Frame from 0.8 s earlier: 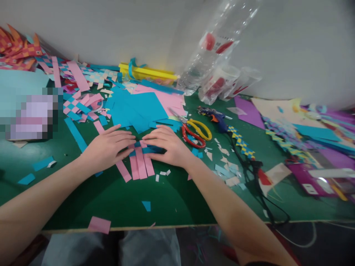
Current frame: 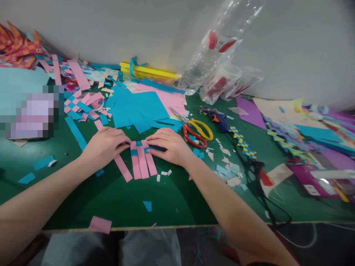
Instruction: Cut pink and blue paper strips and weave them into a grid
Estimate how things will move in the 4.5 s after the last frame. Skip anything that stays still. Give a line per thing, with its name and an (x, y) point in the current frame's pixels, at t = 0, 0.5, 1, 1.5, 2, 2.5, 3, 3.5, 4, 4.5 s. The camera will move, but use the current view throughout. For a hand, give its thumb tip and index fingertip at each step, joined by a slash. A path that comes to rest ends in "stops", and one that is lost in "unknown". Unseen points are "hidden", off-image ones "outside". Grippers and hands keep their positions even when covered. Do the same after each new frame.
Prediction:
left hand: (131, 143)/(130, 144) (129, 142)/(132, 145) (131, 145)/(127, 147) (134, 154)/(137, 148) (133, 152)/(136, 150) (132, 149)/(129, 149) (134, 150)/(127, 153) (136, 159)/(142, 146) (136, 160)/(144, 143) (137, 159)/(143, 143)
right hand: (147, 152)/(145, 146) (147, 152)/(145, 146) (143, 162)/(136, 148) (143, 162)/(137, 153) (145, 155)/(141, 148) (156, 140)/(150, 143) (156, 140)/(150, 142) (156, 144)/(150, 145) stops

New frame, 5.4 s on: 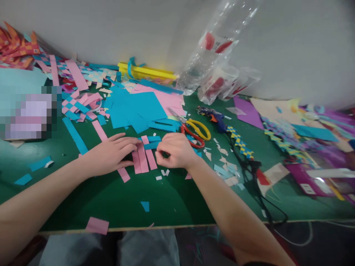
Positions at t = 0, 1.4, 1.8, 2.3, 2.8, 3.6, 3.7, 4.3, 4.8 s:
blue paper strip: hidden hidden hidden (163, 125) (163, 127) (165, 124) (168, 113) (154, 147) (142, 151)
left hand: (135, 164)/(138, 152) (135, 161)/(140, 154) (132, 150)/(138, 138) (114, 132)/(110, 119) (122, 142)/(117, 120) (118, 134)/(123, 119) (121, 136)/(127, 123) (133, 148)/(133, 142) (128, 147)/(132, 148)
right hand: (157, 151)/(160, 158) (150, 142)/(145, 140) (153, 138)/(148, 138) (166, 131)/(158, 131) (166, 132)/(163, 129) (165, 127)/(160, 126) (161, 131)/(155, 132) (146, 150)/(151, 146) (138, 156)/(137, 155)

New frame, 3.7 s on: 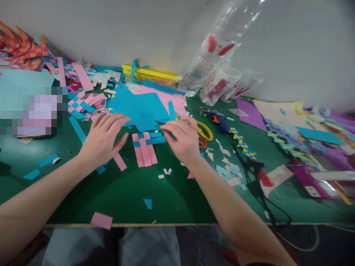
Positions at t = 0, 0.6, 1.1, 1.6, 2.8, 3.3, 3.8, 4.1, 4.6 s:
blue paper strip: (171, 112) (158, 144) (146, 149) (137, 129) (100, 98) (101, 95) (106, 99) (101, 96) (125, 119)
left hand: (126, 134)/(131, 122) (138, 146)/(137, 140) (133, 145)/(136, 145) (124, 133)/(123, 135) (95, 106)/(97, 117) (92, 106)/(95, 114) (101, 111)/(103, 115) (102, 112)/(105, 114) (119, 127)/(120, 128)
right hand: (165, 130)/(159, 131) (150, 147)/(155, 144) (142, 154)/(142, 153) (156, 137)/(149, 135) (147, 139)/(138, 135) (147, 139)/(138, 133) (148, 138)/(139, 135) (150, 138)/(142, 135) (153, 139)/(145, 138)

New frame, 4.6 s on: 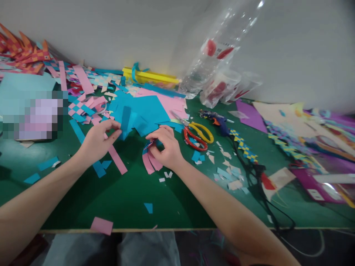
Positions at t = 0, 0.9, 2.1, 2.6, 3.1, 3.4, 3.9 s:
blue paper strip: (125, 122) (141, 160) (153, 154) (149, 141) (148, 141) (149, 142) (151, 141)
left hand: (119, 131)/(121, 131) (132, 150)/(135, 153) (132, 151)/(139, 152) (138, 157)/(139, 146) (140, 160)/(143, 155) (136, 153)/(141, 155) (134, 153)/(144, 155)
right hand: (153, 143)/(146, 142) (157, 139)/(149, 138) (156, 139)/(148, 138) (153, 140)/(148, 141) (151, 141)/(143, 136) (150, 141)/(142, 136) (149, 141)/(141, 134)

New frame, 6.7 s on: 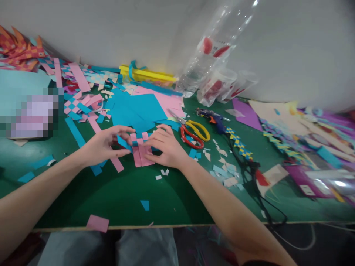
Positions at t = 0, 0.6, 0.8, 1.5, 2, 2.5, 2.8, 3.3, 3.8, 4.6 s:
blue paper strip: (124, 143) (129, 138) (131, 138) (134, 139) (134, 139) (136, 157) (139, 155) (138, 154) (138, 154) (135, 147)
left hand: (131, 151)/(136, 134) (130, 144)/(133, 139) (130, 140)/(132, 139) (129, 140)/(132, 139) (130, 142)/(132, 140) (132, 153)/(135, 151) (133, 152)/(132, 150) (133, 150)/(130, 147) (131, 151)/(128, 150) (129, 149)/(128, 149)
right hand: (143, 154)/(143, 148) (136, 168)/(136, 158) (137, 164)/(138, 161) (142, 148)/(143, 156) (142, 146)/(141, 151) (144, 143)/(141, 146) (143, 145)/(141, 149) (140, 150)/(138, 154) (140, 150)/(138, 153) (141, 153)/(138, 153)

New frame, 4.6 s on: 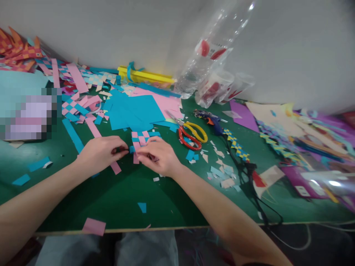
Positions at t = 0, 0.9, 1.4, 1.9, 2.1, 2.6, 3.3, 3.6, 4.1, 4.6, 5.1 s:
blue paper strip: (133, 149) (140, 150) (138, 148) (141, 151) (140, 152) (140, 151) (140, 150) stops
left hand: (127, 151)/(125, 151) (132, 155)/(129, 153) (129, 152)/(126, 148) (130, 158)/(129, 157) (131, 159)/(130, 157) (132, 171)/(135, 163) (130, 165)/(133, 162) (127, 144)/(129, 143) (129, 153)/(137, 152) (130, 157)/(136, 154) (131, 159)/(136, 154)
right hand: (139, 155)/(135, 155) (147, 143)/(137, 143) (148, 143)/(137, 140) (149, 144)/(138, 141) (148, 148)/(138, 142) (142, 147)/(139, 143) (143, 146)/(143, 147) (142, 148)/(141, 137) (149, 146)/(144, 143) (144, 144)/(146, 143) (142, 147)/(146, 145)

